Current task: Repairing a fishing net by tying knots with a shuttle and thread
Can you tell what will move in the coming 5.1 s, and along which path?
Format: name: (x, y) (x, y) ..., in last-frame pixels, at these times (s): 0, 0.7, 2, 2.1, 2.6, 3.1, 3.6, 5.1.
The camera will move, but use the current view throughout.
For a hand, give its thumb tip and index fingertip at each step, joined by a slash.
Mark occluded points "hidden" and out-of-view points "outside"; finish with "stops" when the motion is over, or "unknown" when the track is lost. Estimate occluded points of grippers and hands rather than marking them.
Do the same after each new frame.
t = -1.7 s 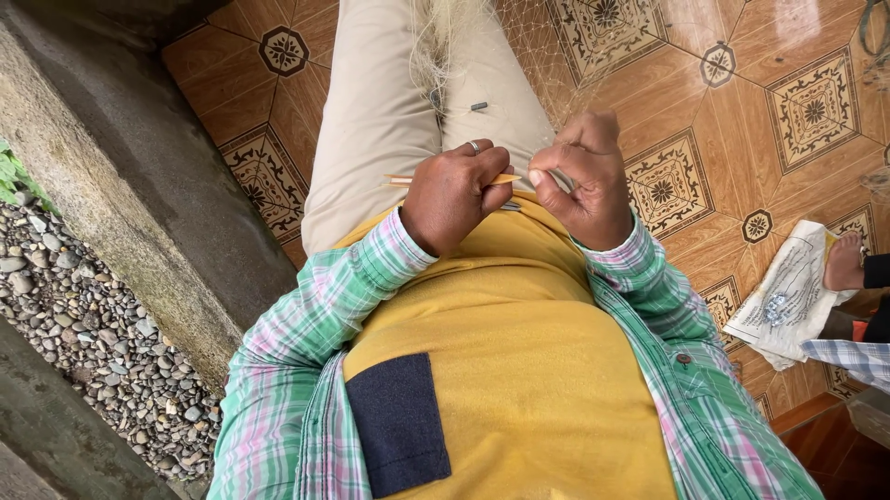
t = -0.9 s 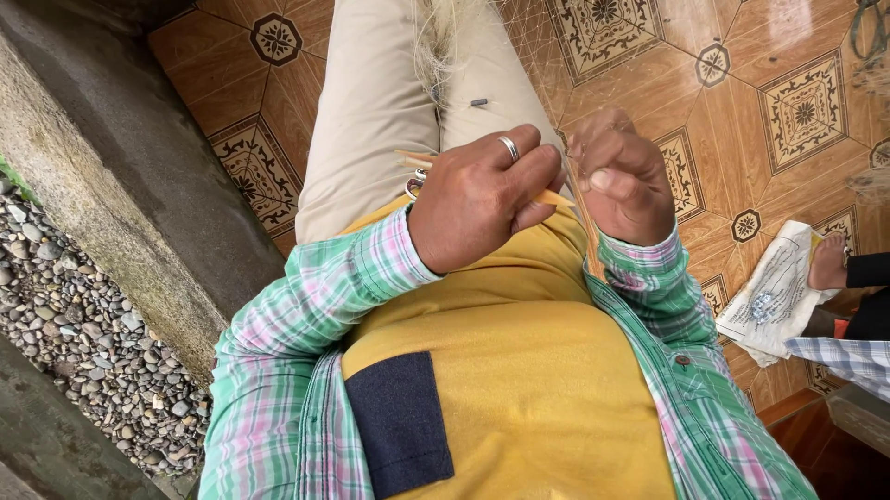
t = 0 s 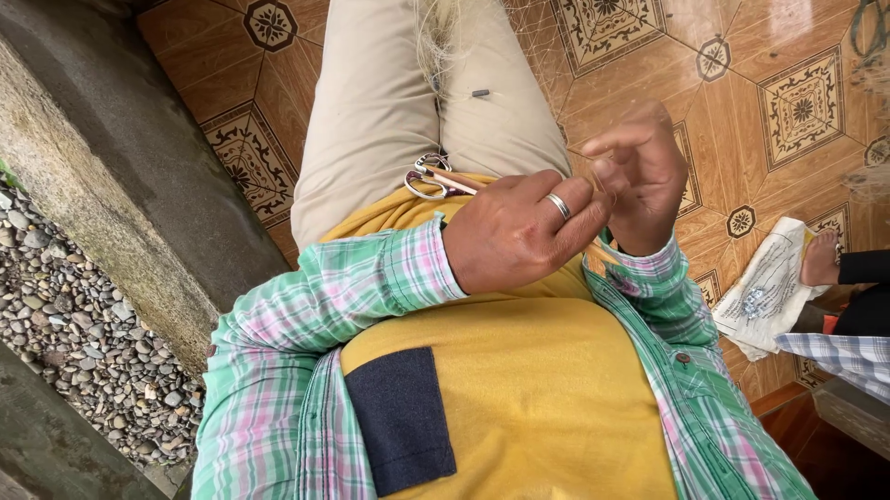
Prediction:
orange netting shuttle: (517, 215) (501, 194) (479, 167) (479, 167) (505, 201) (495, 203) (479, 168) (482, 198)
translucent fishing net: (508, 50) (516, 52) (533, 52) (531, 52) (518, 56) stops
left hand: (597, 216)/(591, 211) (561, 181)/(571, 170) (524, 173)/(550, 148) (533, 168)/(551, 149) (564, 183)/(582, 174) (574, 197)/(580, 163) (532, 148)/(540, 132) (534, 190)/(538, 199)
right hand: (601, 159)/(589, 150) (640, 160)/(638, 151) (648, 121)/(618, 99) (641, 126)/(630, 105) (601, 162)/(577, 153) (601, 159)/(597, 156) (580, 172)/(573, 172) (573, 171)/(568, 175)

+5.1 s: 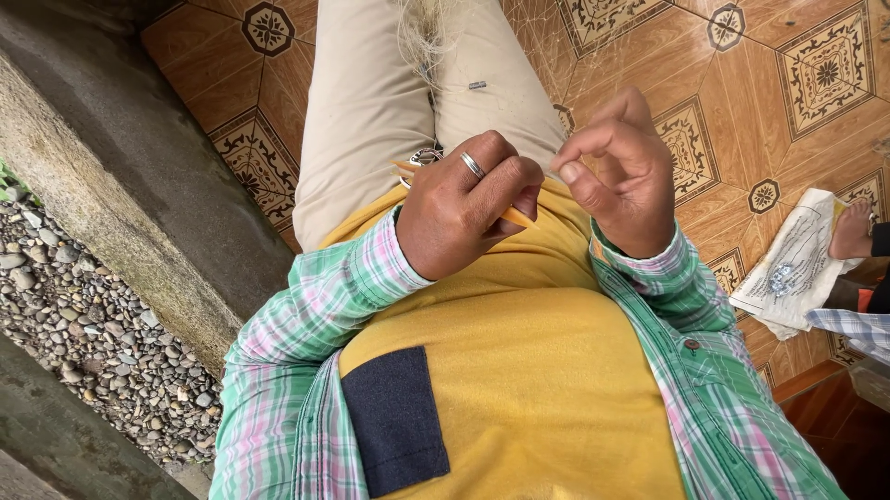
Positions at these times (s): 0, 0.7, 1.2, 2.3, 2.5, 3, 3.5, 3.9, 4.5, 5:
orange netting shuttle: (470, 194) (497, 174) (496, 164) (489, 167) (489, 154) (503, 138) (506, 143) (511, 147) (502, 142) (501, 156)
translucent fishing net: (501, 49) (480, 53) (482, 55) (487, 55) (482, 55) (485, 53) (485, 51) (481, 56) (482, 49) (483, 47)
left hand: (523, 182)/(528, 192) (542, 166)/(553, 136) (548, 165)/(555, 160) (539, 165)/(539, 159) (538, 158)/(543, 150) (563, 153)/(566, 146) (569, 157)/(561, 155) (559, 161)/(555, 159) (557, 154)/(550, 157) (555, 158)/(556, 150)
right hand: (564, 160)/(560, 164) (593, 166)/(586, 169) (580, 162)/(576, 162) (568, 155)/(559, 152) (572, 156)/(562, 153) (571, 162)/(571, 163) (587, 152)/(575, 134) (573, 152)/(575, 146) (581, 129)/(583, 129) (590, 148)/(593, 152)

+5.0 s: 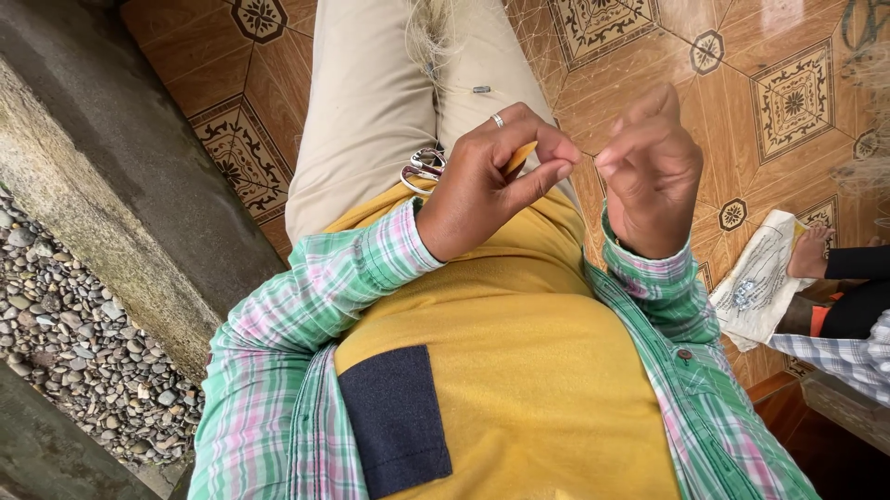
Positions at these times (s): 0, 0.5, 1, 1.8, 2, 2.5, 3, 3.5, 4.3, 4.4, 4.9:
orange netting shuttle: (515, 160) (504, 175) (491, 184) (514, 154) (515, 145) (517, 137) (523, 139) stops
left hand: (568, 165)/(570, 157) (563, 166)/(581, 146) (549, 166)/(574, 132) (573, 159)/(577, 128) (574, 154)/(572, 144) (575, 156)/(567, 155) (572, 152)/(562, 158) (569, 146)/(564, 150) stops
right hand: (602, 157)/(606, 161) (579, 161)/(596, 145) (581, 139)/(591, 139) (589, 151)/(592, 148) (590, 150)/(591, 150) (578, 150)/(587, 154) (587, 152)/(589, 157) (577, 167)/(584, 148) (572, 153)/(584, 149) (581, 149)/(588, 150) (580, 149)/(587, 149)

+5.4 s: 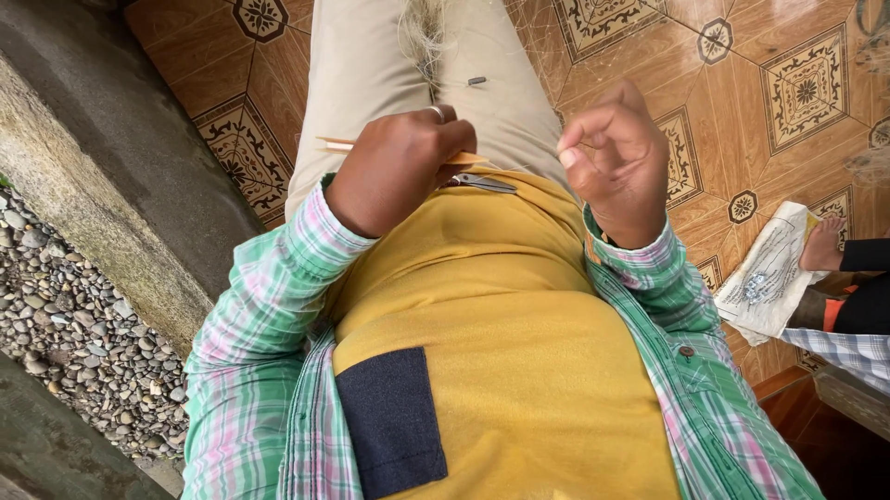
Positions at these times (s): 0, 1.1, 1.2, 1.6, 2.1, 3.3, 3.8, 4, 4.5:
orange netting shuttle: (403, 151) (450, 222) (449, 222) (460, 233) (463, 228) (462, 216) (455, 214) (433, 206) (350, 174)
metal scissors: (459, 179) (526, 215) (526, 215) (535, 226) (539, 224) (548, 211) (544, 207) (526, 212) (446, 203)
translucent fishing net: (498, 49) (511, 33) (513, 32) (513, 36) (516, 37) (526, 26) (525, 26) (523, 26) (504, 23)
left hand: (473, 159)/(458, 154) (508, 249)/(510, 208) (506, 251)/(507, 211) (516, 256)/(517, 222) (522, 248)/(522, 218) (513, 243)/(527, 212) (505, 239)/(522, 208) (482, 239)/(497, 202) (408, 190)/(422, 178)
right hand: (564, 146)/(566, 147) (608, 155)/(618, 151) (611, 155)/(619, 153) (618, 164)/(630, 162) (617, 174)/(632, 172) (626, 182)/(638, 180) (620, 182)/(631, 178) (628, 173)/(637, 168) (631, 155)/(643, 145)

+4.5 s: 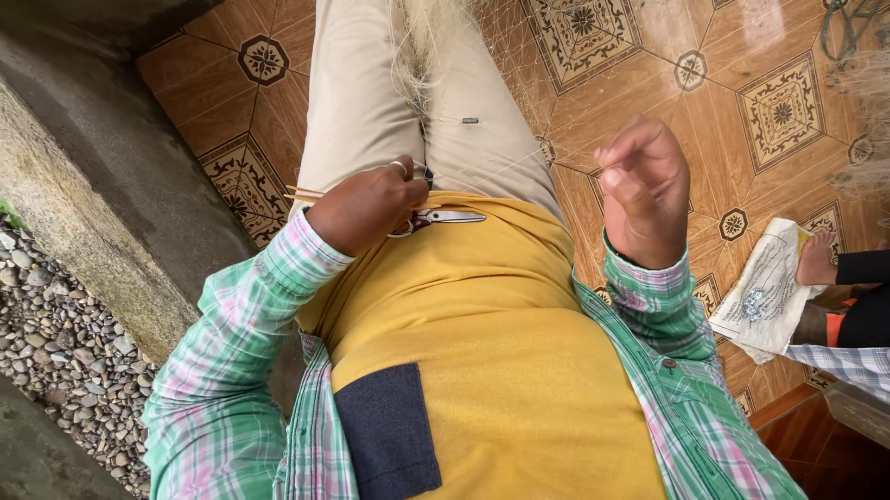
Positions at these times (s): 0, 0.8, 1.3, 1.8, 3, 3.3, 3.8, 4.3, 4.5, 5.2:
orange netting shuttle: (348, 201) (305, 234) (436, 275) (529, 309) (525, 297) (524, 315) (546, 329) (523, 328) (507, 340) (463, 222)
translucent fishing net: (483, 61) (512, 39) (512, 43) (509, 46) (510, 43) (506, 51) (493, 55) (490, 57) (487, 57) (482, 76)
left hand: (403, 215)/(416, 203) (407, 257)/(382, 246) (550, 308)/(515, 293) (637, 342)/(596, 326) (632, 338)/(602, 310) (628, 357)/(589, 334) (634, 378)/(600, 352) (624, 372)/(591, 347) (606, 391)/(570, 361) (508, 216)/(523, 206)
right hand: (606, 173)/(617, 163) (642, 131)/(651, 124) (638, 129)/(624, 119) (622, 135)/(609, 119) (570, 151)/(564, 138) (558, 162)/(551, 151) (542, 174)/(534, 168) (529, 197)/(520, 183) (526, 198)/(519, 188) (566, 214)/(569, 210)

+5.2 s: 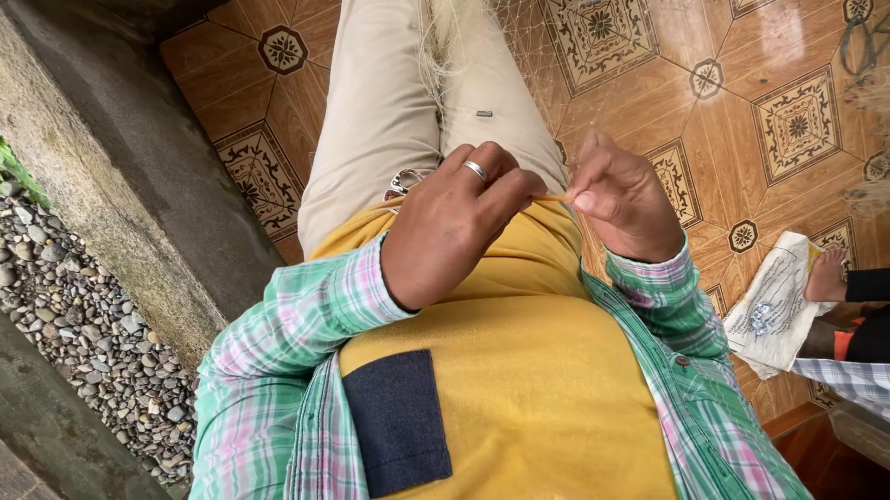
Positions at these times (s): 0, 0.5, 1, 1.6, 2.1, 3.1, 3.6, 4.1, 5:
orange netting shuttle: (476, 201) (460, 201) (473, 204) (463, 189) (491, 176) (527, 192) (588, 308) (507, 176) (433, 125)
left hand: (520, 197)/(535, 188) (532, 185)/(525, 178) (543, 208)/(527, 201) (546, 203)/(532, 170) (534, 177)/(573, 154) (571, 189)/(581, 187) (603, 348)/(603, 357) (516, 187)/(528, 158) (386, 126)/(358, 119)
right hand: (577, 200)/(580, 197) (577, 202)/(576, 202) (574, 206)/(571, 206) (587, 195)/(586, 196) (610, 190)/(606, 192) (584, 189)/(575, 185) (594, 163)/(588, 165) (585, 167)/(582, 167) (586, 163)/(584, 163)

